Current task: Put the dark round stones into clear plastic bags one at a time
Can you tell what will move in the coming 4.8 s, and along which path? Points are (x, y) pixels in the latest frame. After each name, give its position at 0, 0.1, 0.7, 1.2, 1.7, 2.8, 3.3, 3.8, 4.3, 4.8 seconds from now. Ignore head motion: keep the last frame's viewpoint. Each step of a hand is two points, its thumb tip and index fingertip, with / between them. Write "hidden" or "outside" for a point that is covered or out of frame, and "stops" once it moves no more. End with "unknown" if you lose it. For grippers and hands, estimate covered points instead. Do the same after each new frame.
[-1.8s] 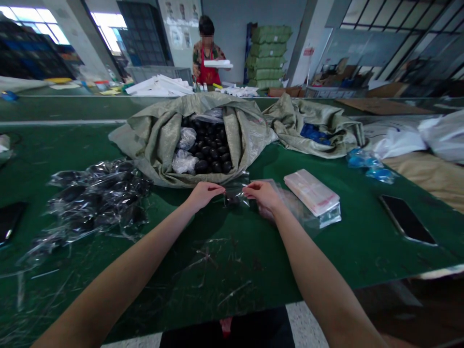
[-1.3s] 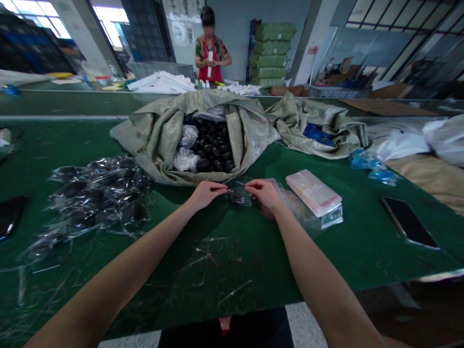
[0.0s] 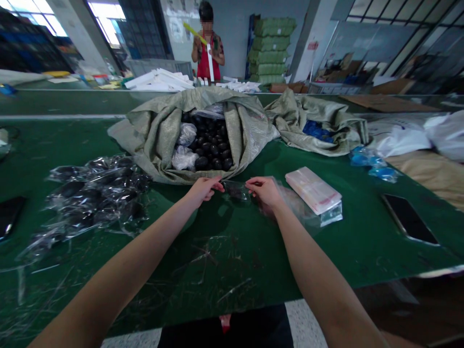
left hand: (224, 177)/(223, 188) (224, 174)/(223, 187) (231, 190)/(228, 195) (232, 193)/(228, 199) (232, 193)/(227, 200) (232, 195)/(230, 194) (232, 195)/(230, 194) (233, 195)/(230, 195) (232, 196)/(231, 195) (236, 192)/(231, 191)
right hand: (245, 185)/(246, 184) (245, 185)/(245, 184) (248, 186)/(246, 182) (248, 185)/(246, 183) (248, 185)/(246, 183) (248, 192)/(250, 192) (253, 192)/(251, 190) (244, 194)/(246, 194) (249, 192)/(249, 194) (248, 189)/(249, 190)

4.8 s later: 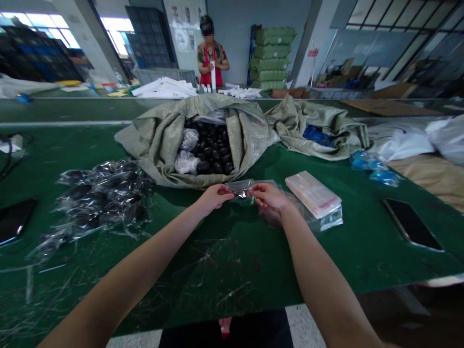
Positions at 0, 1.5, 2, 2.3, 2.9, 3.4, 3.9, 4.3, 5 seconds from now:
dark round stone: hidden hidden hidden (227, 190) (227, 197) (228, 200) stops
clear plastic bag: hidden hidden (261, 196) (261, 196) (261, 196) (262, 198) (246, 180) (226, 174) (225, 160)
left hand: (236, 196)/(231, 194) (158, 199)/(162, 193) (208, 169)/(205, 164) (230, 194)/(228, 187) (232, 204)/(229, 195) (248, 191)/(245, 186) (241, 171)/(240, 175) (224, 157)/(223, 162) (221, 156)/(220, 163)
right hand: (248, 193)/(249, 193) (240, 184)/(242, 191) (258, 184)/(261, 187) (264, 192)/(271, 192) (265, 189)/(270, 188) (263, 183)/(263, 184) (257, 175)/(252, 173) (227, 175)/(222, 173) (235, 171)/(225, 164)

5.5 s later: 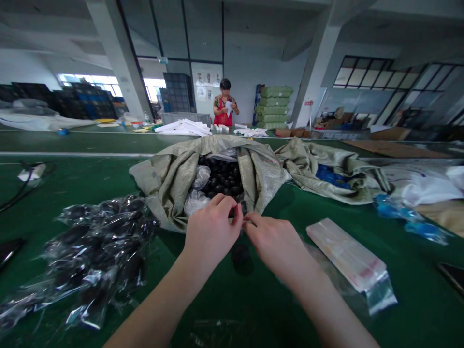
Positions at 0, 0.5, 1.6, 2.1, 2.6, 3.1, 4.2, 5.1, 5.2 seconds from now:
dark round stone: (241, 256) (241, 256) (241, 256) (241, 256) (241, 256) (241, 256) (244, 258) (256, 228) (256, 226)
clear plastic bag: (243, 215) (243, 214) (223, 242) (243, 222) (247, 224) (248, 223) (250, 213) (250, 209) (250, 209)
left hand: (237, 207)/(233, 214) (236, 210)/(231, 217) (218, 224)/(215, 228) (240, 212)/(234, 217) (243, 213)/(238, 217) (243, 214)/(238, 218) (245, 215)/(240, 219) stops
right hand: (253, 230)/(247, 230) (252, 230)/(245, 226) (234, 255)/(227, 255) (250, 240)/(243, 233) (252, 240)/(244, 231) (252, 242)/(244, 231) (249, 270)/(243, 252) (254, 239)/(262, 224) (255, 237)/(263, 223)

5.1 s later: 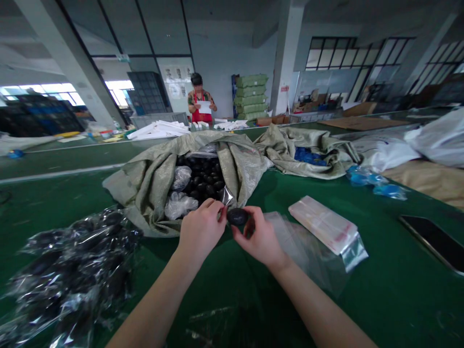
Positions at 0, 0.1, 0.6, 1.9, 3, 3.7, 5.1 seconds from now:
dark round stone: (237, 217) (238, 215) (241, 209) (223, 211) (222, 225) (233, 247) (229, 257)
clear plastic bag: (227, 199) (227, 199) (229, 199) (222, 211) (224, 219) (233, 236) (229, 243)
left hand: (223, 209)/(222, 212) (223, 208)/(221, 212) (227, 210)/(224, 215) (214, 199)/(217, 207) (210, 202)/(213, 210) (228, 223)/(222, 225) (221, 217)/(219, 220)
right hand: (235, 228)/(241, 212) (236, 225)/(242, 210) (236, 216)/(244, 204) (219, 218)/(226, 204) (230, 211)/(231, 196) (238, 220)/(239, 223) (241, 223)/(240, 224)

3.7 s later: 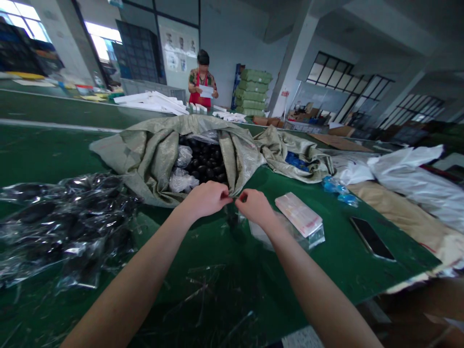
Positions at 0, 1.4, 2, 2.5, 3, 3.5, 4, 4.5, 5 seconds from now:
dark round stone: (233, 219) (226, 228) (229, 230) (231, 229) stops
clear plastic bag: (233, 212) (228, 218) (232, 222) stops
left hand: (232, 200)/(226, 202) (224, 196)/(221, 199) (241, 206)/(238, 205) (238, 204)/(237, 204) (240, 205)/(242, 205) stops
right hand: (239, 200)/(239, 203) (240, 203)/(238, 204) (243, 206)/(235, 204) stops

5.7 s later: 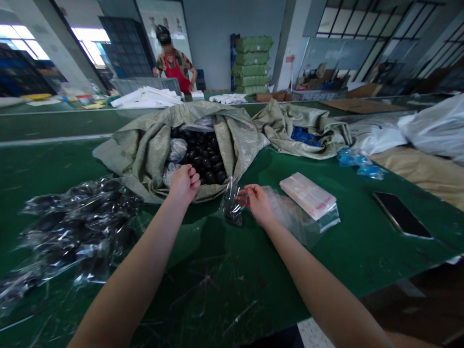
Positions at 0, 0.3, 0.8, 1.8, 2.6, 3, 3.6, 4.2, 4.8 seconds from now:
clear plastic bag: (233, 202) (234, 201) (233, 199) (227, 207) stops
left hand: (198, 168)/(192, 173) (228, 193)/(228, 194) (223, 194)/(222, 197) unknown
right hand: (248, 188)/(245, 188) (248, 186)/(247, 186) (247, 187)/(246, 185) (238, 198)/(238, 197) (240, 199)/(237, 197) (239, 192)/(238, 197) (235, 206)/(236, 194) stops

